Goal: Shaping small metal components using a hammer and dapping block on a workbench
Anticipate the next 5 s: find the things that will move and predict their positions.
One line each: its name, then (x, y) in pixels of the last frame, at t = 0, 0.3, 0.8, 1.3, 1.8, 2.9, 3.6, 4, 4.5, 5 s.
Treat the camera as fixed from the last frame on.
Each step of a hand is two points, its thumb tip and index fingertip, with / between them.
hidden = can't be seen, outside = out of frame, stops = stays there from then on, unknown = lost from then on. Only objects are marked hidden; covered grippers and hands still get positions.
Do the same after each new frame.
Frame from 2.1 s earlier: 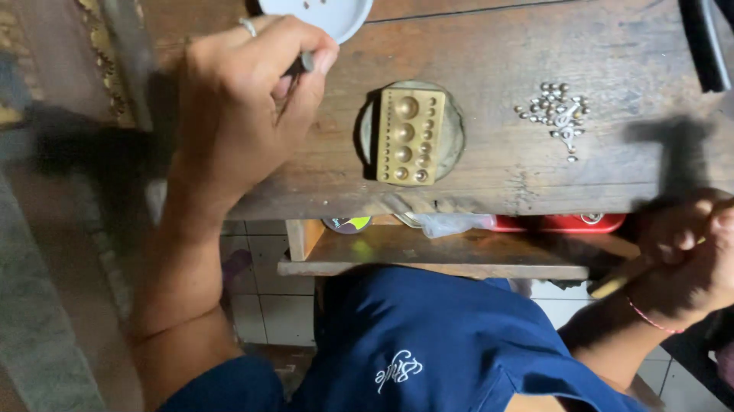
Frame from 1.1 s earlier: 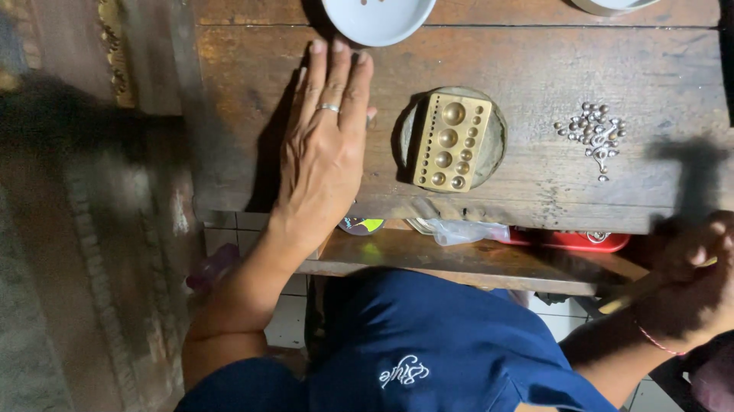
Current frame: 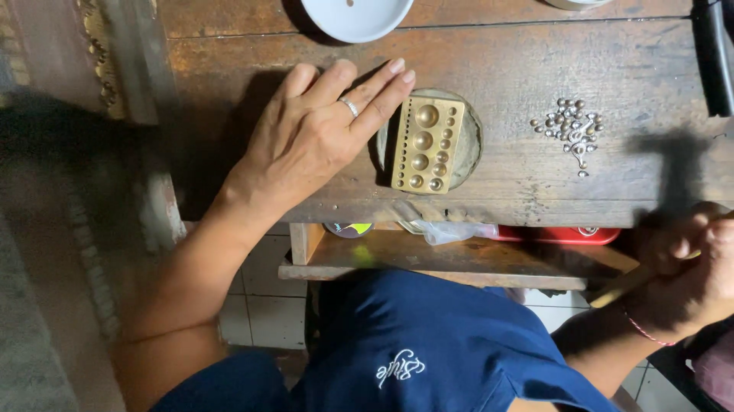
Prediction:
wooden-handled hammer: (697, 245) (710, 233) (699, 248) outside (709, 228) (687, 263) (719, 223) (729, 204) outside (719, 224)
steel dapping punch: hidden hidden hidden (374, 294) hidden (280, 188) (389, 191) (390, 162) (385, 173) (301, 214)
brass dapping block: (428, 144) (428, 144) (428, 144) (428, 144) (428, 144) (428, 144) (428, 144) (432, 144) (423, 151) (342, 174)
wooden drawer: (453, 256) (453, 256) (461, 261) (471, 266) stops
left hand: (366, 94)/(409, 73) (327, 184)/(361, 162) (396, 259)/(386, 277) (412, 256)/(410, 248) (420, 213)/(415, 177) (298, 142)/(302, 139) (458, 218)/(416, 93) (435, 206)/(429, 82) (447, 197)/(407, 107) (393, 214)/(308, 127)
right hand: (720, 230)/(699, 246) (725, 224)/(705, 245) (721, 214)/(699, 233) (720, 214)/outside (712, 225)/(688, 246) (703, 242)/(691, 240) (718, 224)/(707, 235) (727, 188)/outside (720, 160)/(723, 141) (430, 206)/(423, 111)

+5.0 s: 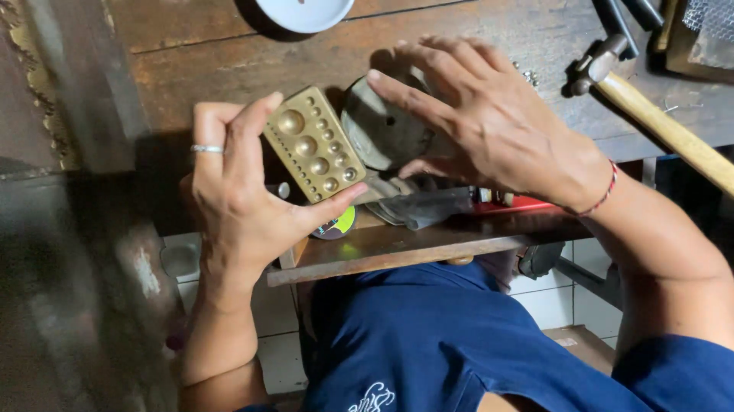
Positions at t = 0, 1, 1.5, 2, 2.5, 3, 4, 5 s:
steel dapping punch: (280, 190) (157, 261) (148, 262) (187, 239) (200, 223) (143, 267) (162, 274) (180, 268)
brass dapping block: (313, 144) (173, 206) (175, 200) (216, 177) (226, 167) (152, 207) (183, 208) (205, 201)
round grey pad: (390, 121) (383, 193) (405, 247) (497, 215) (427, 110) (306, 79) (425, 215) (371, 211)
left hand: (368, 182)/(274, 99) (246, 216)/(114, 187) (246, 217)/(112, 175) (285, 198)/(153, 143) (289, 191)/(164, 131) (227, 215)/(79, 187) (256, 220)/(114, 185) (280, 214)/(139, 172)
right hand: (402, 170)/(378, 76) (400, 230)/(359, 207) (415, 266)/(381, 263) (511, 253)/(487, 229) (462, 142)/(430, 115) (305, 131)/(266, 101) (432, 245)/(414, 246) (395, 237)/(362, 234)

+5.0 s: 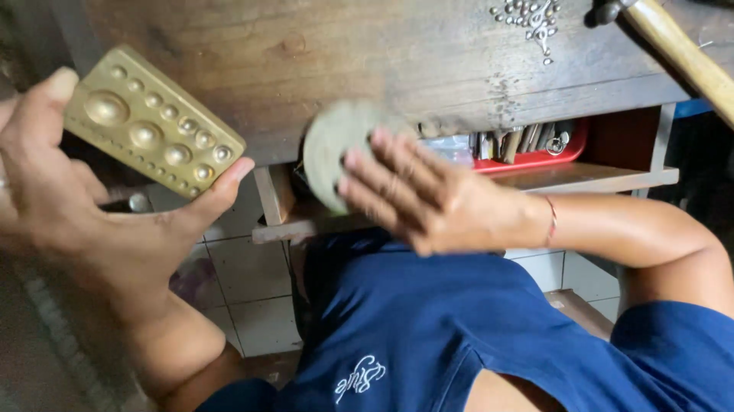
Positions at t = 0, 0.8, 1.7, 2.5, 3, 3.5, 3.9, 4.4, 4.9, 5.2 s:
wooden-handled hammer: (682, 55) (682, 55) (708, 55) (682, 38) stops
steel dapping punch: (128, 204) (297, 94) (357, 60) (337, 21) outside outside outside outside outside outside
brass dapping block: (151, 122) (338, 43) (395, 29) (396, 21) stops
round grey pad: (358, 154) (390, 30) stops
left hand: (250, 150)/(62, 80) (387, 106)/outside (422, 105)/outside (391, 78)/outside outside outside outside outside outside outside
right hand: (384, 183)/(346, 176) (477, 102)/(473, 70) (661, 6)/outside (457, 48)/(441, 54) (465, 14)/outside outside outside outside outside outside

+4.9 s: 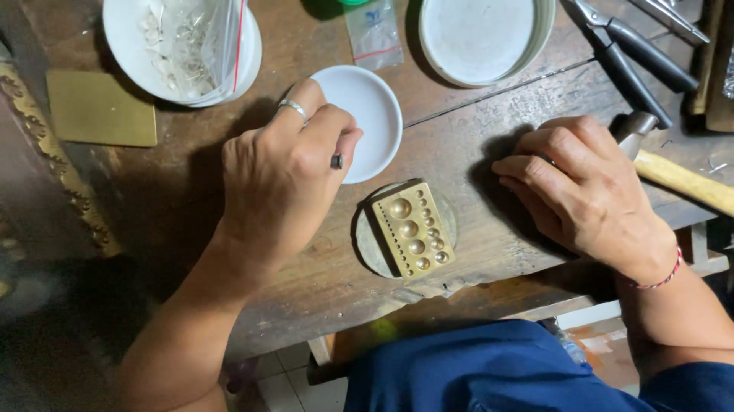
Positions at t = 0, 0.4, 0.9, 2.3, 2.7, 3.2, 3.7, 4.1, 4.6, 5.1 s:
steel dapping punch: (336, 161) (301, 165) (266, 174) (304, 250) (380, 344) (405, 359) (370, 339) (346, 325) (262, 317) (345, 269)
tiny metal blank: hidden hidden hidden hidden hidden (440, 295) (438, 281) (437, 271) (436, 260) (433, 260)
left hand: (343, 126)/(334, 137) (324, 119)/(312, 118) (290, 108)/(277, 121) (343, 205)/(339, 200) (424, 298)/(412, 282) (439, 319)/(425, 302) (417, 279)/(407, 273) (385, 289)/(358, 299) (289, 304)/(274, 292) (365, 262)/(355, 244)
right hand: (508, 177)/(499, 164) (603, 155)/(585, 135) outside (601, 203)/(598, 221) (518, 301)/(503, 285) (461, 328)/(453, 304) (484, 268)/(484, 264) (446, 276)/(434, 258) (471, 291)/(441, 271) (665, 208)/(655, 200)

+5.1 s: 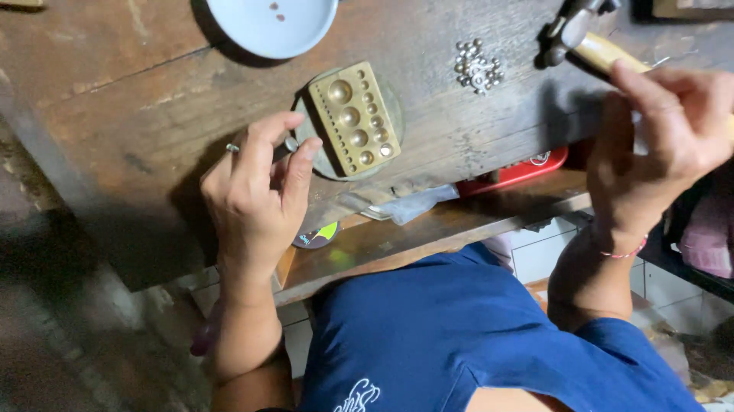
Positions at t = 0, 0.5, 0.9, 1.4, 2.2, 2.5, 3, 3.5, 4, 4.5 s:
bunch of small silver pieces: (477, 66) (483, 73) (488, 79) (487, 76) (478, 55) (471, 47) (480, 106) (484, 100) (484, 100) (510, 108)
left hand: (308, 139)/(296, 122) (319, 143)/(307, 135) (321, 146)/(310, 138) (318, 149)/(307, 143) (321, 149)/(307, 139) (317, 149)/(306, 140) (318, 147)/(306, 143) (314, 153)/(303, 149) (318, 150)/(307, 144) (319, 141)/(308, 140)
right hand: (623, 76)/(614, 62) (469, 91)/(446, 60) (488, 118)/(456, 76) (484, 67)/(473, 65) outside (463, 82)/(438, 39) (490, 93)/(483, 94) (483, 17)/(473, 5) (478, 63)/(468, 27) (487, 167)/(485, 104)

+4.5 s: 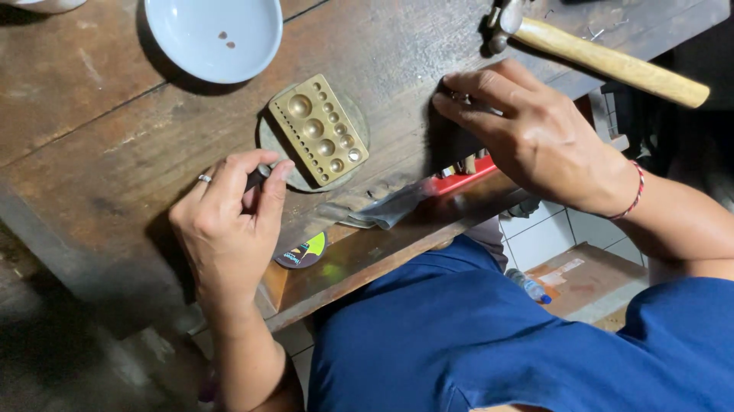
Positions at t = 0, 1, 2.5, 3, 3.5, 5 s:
right hand: (448, 159)/(436, 100) (420, 10)/(406, 10) (466, 89)/(462, 84) (448, 34)/(456, 33) unknown

